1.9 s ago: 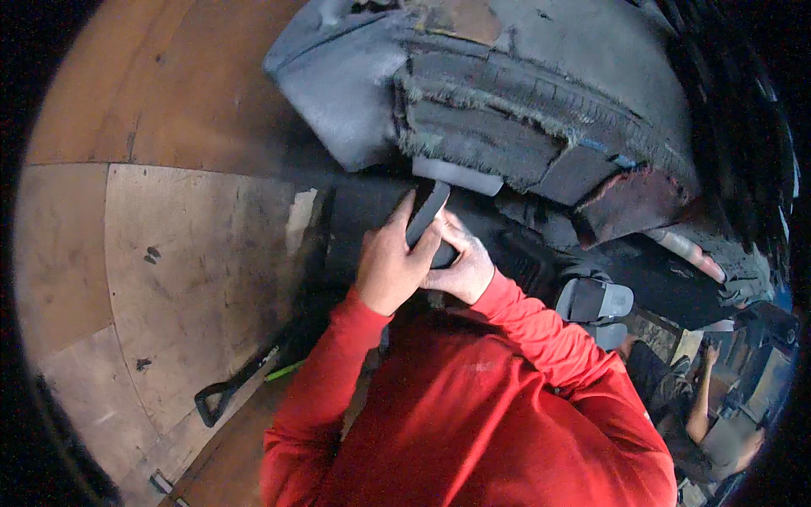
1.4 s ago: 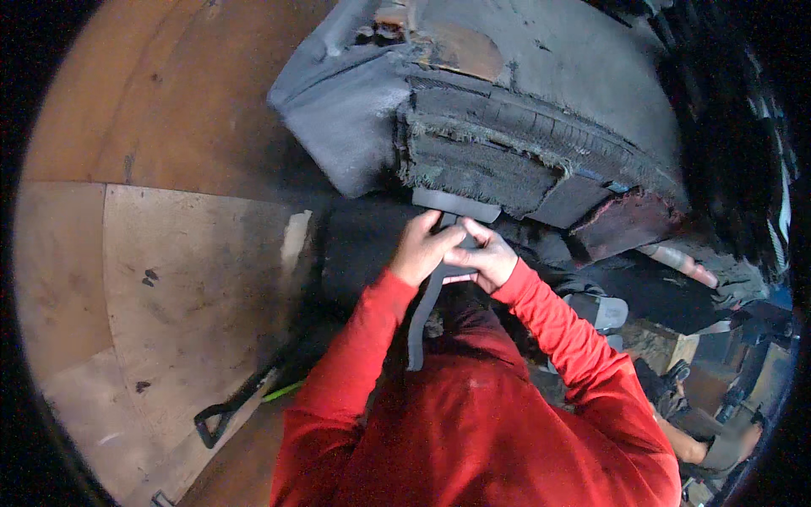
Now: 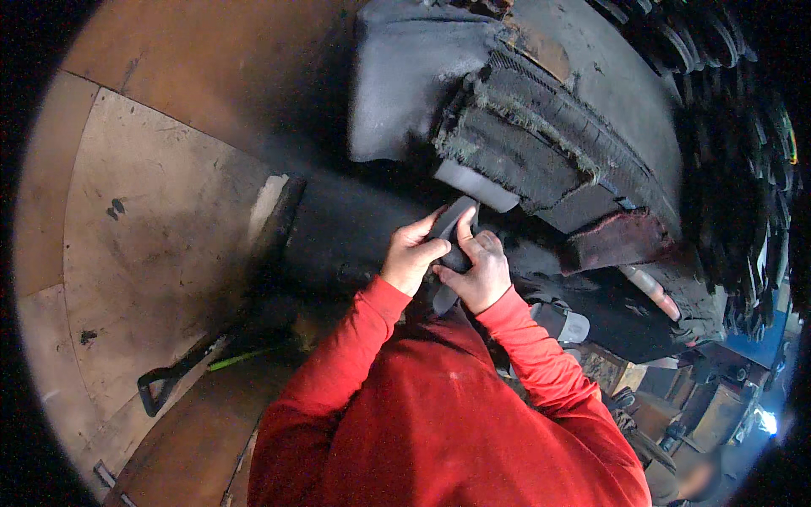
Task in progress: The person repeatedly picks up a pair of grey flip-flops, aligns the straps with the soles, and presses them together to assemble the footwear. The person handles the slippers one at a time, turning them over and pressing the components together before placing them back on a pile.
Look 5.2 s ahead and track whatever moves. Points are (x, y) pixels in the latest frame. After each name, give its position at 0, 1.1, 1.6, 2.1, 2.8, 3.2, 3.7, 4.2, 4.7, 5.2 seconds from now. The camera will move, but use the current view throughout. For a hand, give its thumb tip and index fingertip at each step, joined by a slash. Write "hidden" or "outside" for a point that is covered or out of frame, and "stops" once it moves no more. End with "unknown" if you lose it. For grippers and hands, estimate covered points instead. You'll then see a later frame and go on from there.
dark grey slide sandal: (450, 247) (456, 226) (384, 224) (479, 242) (401, 271) (439, 258) (412, 216) (405, 227) (420, 273) (458, 221)
left hand: (443, 248)/(452, 208) (407, 239)/(403, 217) (262, 306)/(273, 254) (427, 246)/(423, 215) (353, 338)/(335, 296) (448, 224)/(450, 212) (399, 247)/(383, 207) (404, 268)/(386, 229) (408, 267)/(404, 237) (447, 218)/(432, 200)
right hand: (442, 272)/(456, 217) (429, 264)/(410, 232) (325, 311)/(286, 277) (516, 260)/(500, 243) (443, 228)/(410, 213) (462, 282)/(452, 308) (473, 206)/(457, 192) (467, 206)/(445, 195) (441, 240)/(436, 219) (498, 239)/(443, 238)

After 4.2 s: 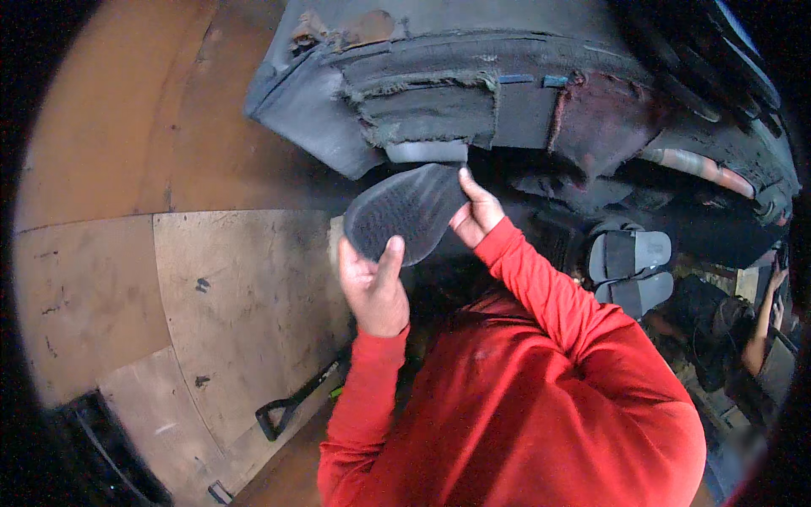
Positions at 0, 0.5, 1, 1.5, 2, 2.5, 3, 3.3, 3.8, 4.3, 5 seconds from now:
dark grey slide sandal: (405, 213) (447, 247) (458, 187) (446, 264) (447, 217) (456, 194) (399, 208) (379, 244) (481, 128) (499, 136) (454, 245)
left hand: (398, 245)/(372, 221) (432, 245)/(426, 222) (445, 190)/(427, 181) (372, 273)/(381, 252) (421, 209)/(416, 195) (413, 198)/(408, 185) (335, 244)/(320, 221) (335, 327)/(307, 312) (481, 248)/(455, 200) (466, 176)/(442, 139) (435, 221)/(440, 206)
right hand: (467, 170)/(444, 170) (445, 211)/(441, 194) (521, 186)/(476, 208) (514, 234)/(500, 224) (452, 256)/(449, 208) (466, 223)/(441, 189) (417, 236)/(374, 210) (399, 279)/(352, 272) (533, 238)/(593, 154) (537, 233)/(527, 206) (447, 278)/(455, 193)

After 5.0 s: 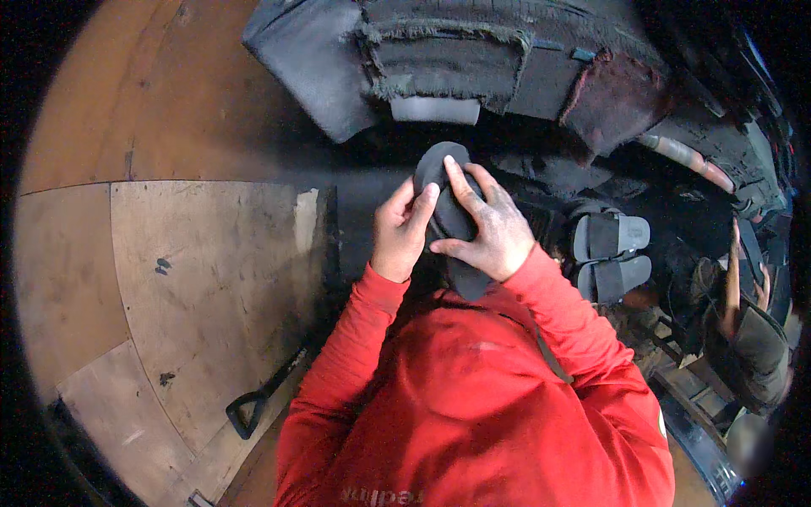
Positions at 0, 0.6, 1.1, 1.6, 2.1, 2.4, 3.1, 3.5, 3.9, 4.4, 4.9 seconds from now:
dark grey slide sandal: (451, 215) (437, 195) (418, 233) (438, 214) (432, 193) (421, 214) (439, 172) (419, 172) (439, 168) (428, 166) (428, 174)
left hand: (432, 189)/(435, 174) (430, 166)/(419, 151) (434, 171)/(422, 151) (440, 189)/(429, 152) (436, 179)/(418, 144) (431, 167)/(419, 148) (437, 189)/(421, 150) (428, 155)/(405, 141) (442, 157)/(432, 143) (435, 165)/(417, 145) (443, 153)/(424, 153)
right hand: (442, 251)/(456, 160) (431, 225)/(428, 148) (428, 222)/(415, 157) (442, 227)/(432, 146) (429, 239)/(422, 154) (420, 228)/(414, 163) (450, 216)/(426, 171) (415, 235)/(408, 178) (452, 207)/(436, 169) (435, 215)/(420, 178) (428, 228)/(421, 175)

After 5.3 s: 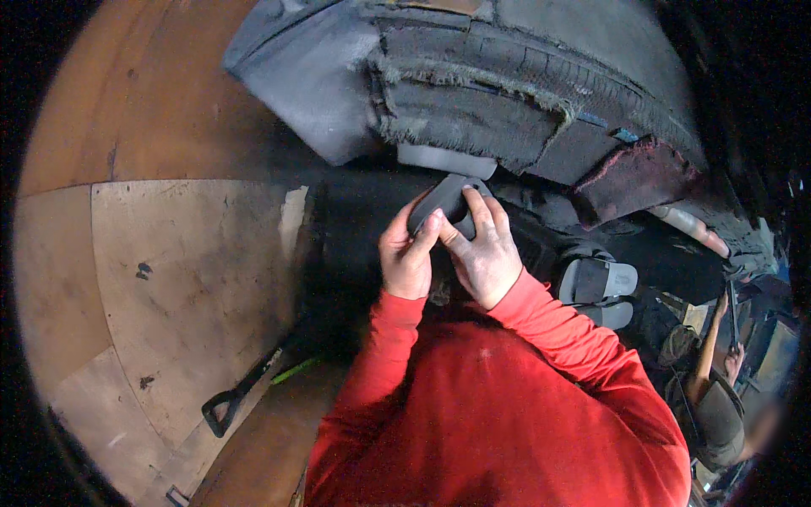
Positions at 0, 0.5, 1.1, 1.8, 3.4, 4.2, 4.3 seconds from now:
dark grey slide sandal: (447, 207) (426, 214) (433, 231) (650, 84) stops
dark grey slide sandal: hidden hidden hidden hidden (448, 191) (431, 213) (436, 214)
left hand: (433, 217)/(430, 192) (437, 212)/(421, 186) (422, 307)/(380, 250) (594, 282)/(606, 237) (447, 184)/(435, 176) (436, 204)/(414, 177) (443, 200)/(424, 178)
right hand: (454, 247)/(430, 220) (429, 261)/(418, 222) (453, 321)/(489, 241) unknown

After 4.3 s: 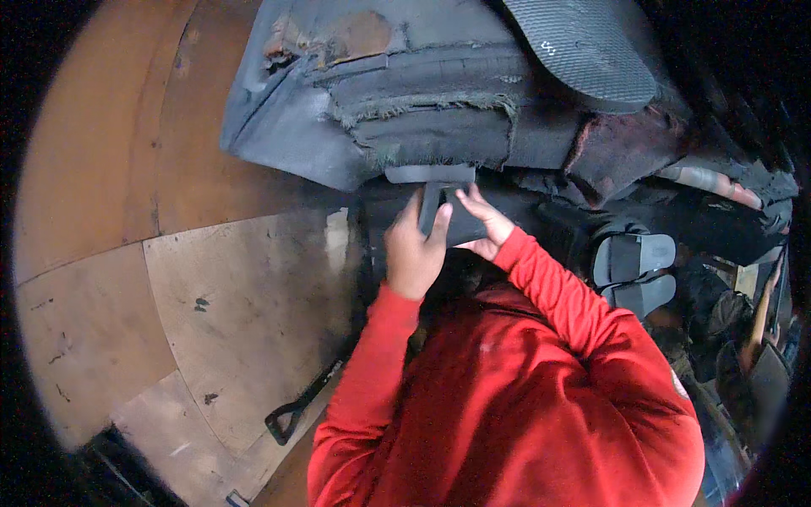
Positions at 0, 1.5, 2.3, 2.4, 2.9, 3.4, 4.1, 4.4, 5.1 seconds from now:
dark grey slide sandal: (450, 218) (421, 296) (459, 218) (444, 218) (458, 220) (421, 246) (420, 236) (467, 217) (427, 285)
left hand: (447, 206)/(429, 189) (417, 356)/(379, 317) (448, 212)/(434, 194) (428, 226)/(410, 203) (447, 223)/(429, 194) (408, 282)/(384, 242) (422, 261)/(389, 224) (455, 205)/(439, 189) (419, 350)/(393, 326)
right hand: (456, 192)/(449, 183) (434, 281)/(444, 192) (472, 195)/(474, 188) (455, 194)/(452, 182) (463, 193)/(461, 178) (437, 217)/(439, 183) (430, 204)/(425, 176) (474, 189)/(466, 183) (433, 287)/(451, 189)

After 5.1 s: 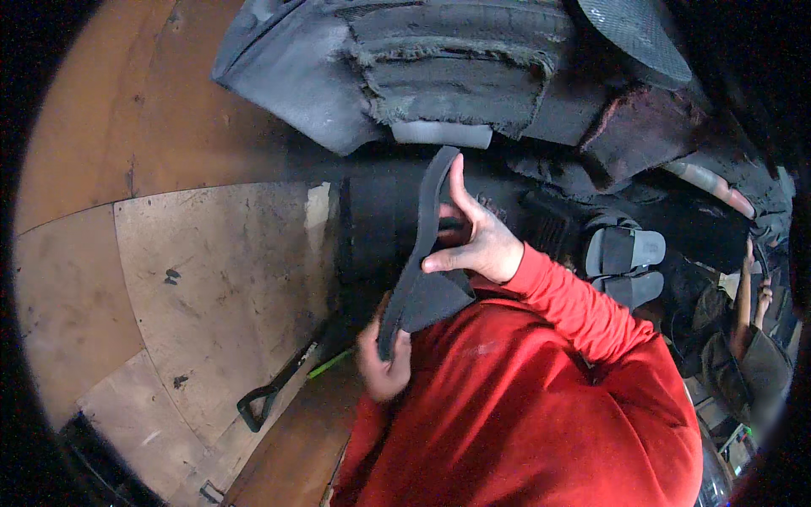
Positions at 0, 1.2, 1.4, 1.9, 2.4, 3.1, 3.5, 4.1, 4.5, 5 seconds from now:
dark grey slide sandal: (421, 260) (441, 181) (445, 179) (419, 257) (449, 235) (429, 245) (426, 261) (450, 191) (434, 186) (446, 184)
left hand: (408, 332)/(380, 305) (449, 180)/(427, 159) (455, 168)/(439, 157) (424, 197)/(416, 163) (460, 174)/(462, 158) (445, 219)/(418, 167) (444, 201)/(432, 165) (457, 203)/(433, 165) (441, 175)/(419, 159) (459, 170)/(444, 159)
right hand: (429, 262)/(453, 160) (443, 210)/(437, 172) (445, 214)/(437, 171) (417, 257)/(408, 176) (452, 205)/(444, 170) (431, 262)/(438, 167) (435, 232)/(431, 177) (458, 208)/(441, 183) (436, 236)/(426, 195) (468, 225)/(456, 185)

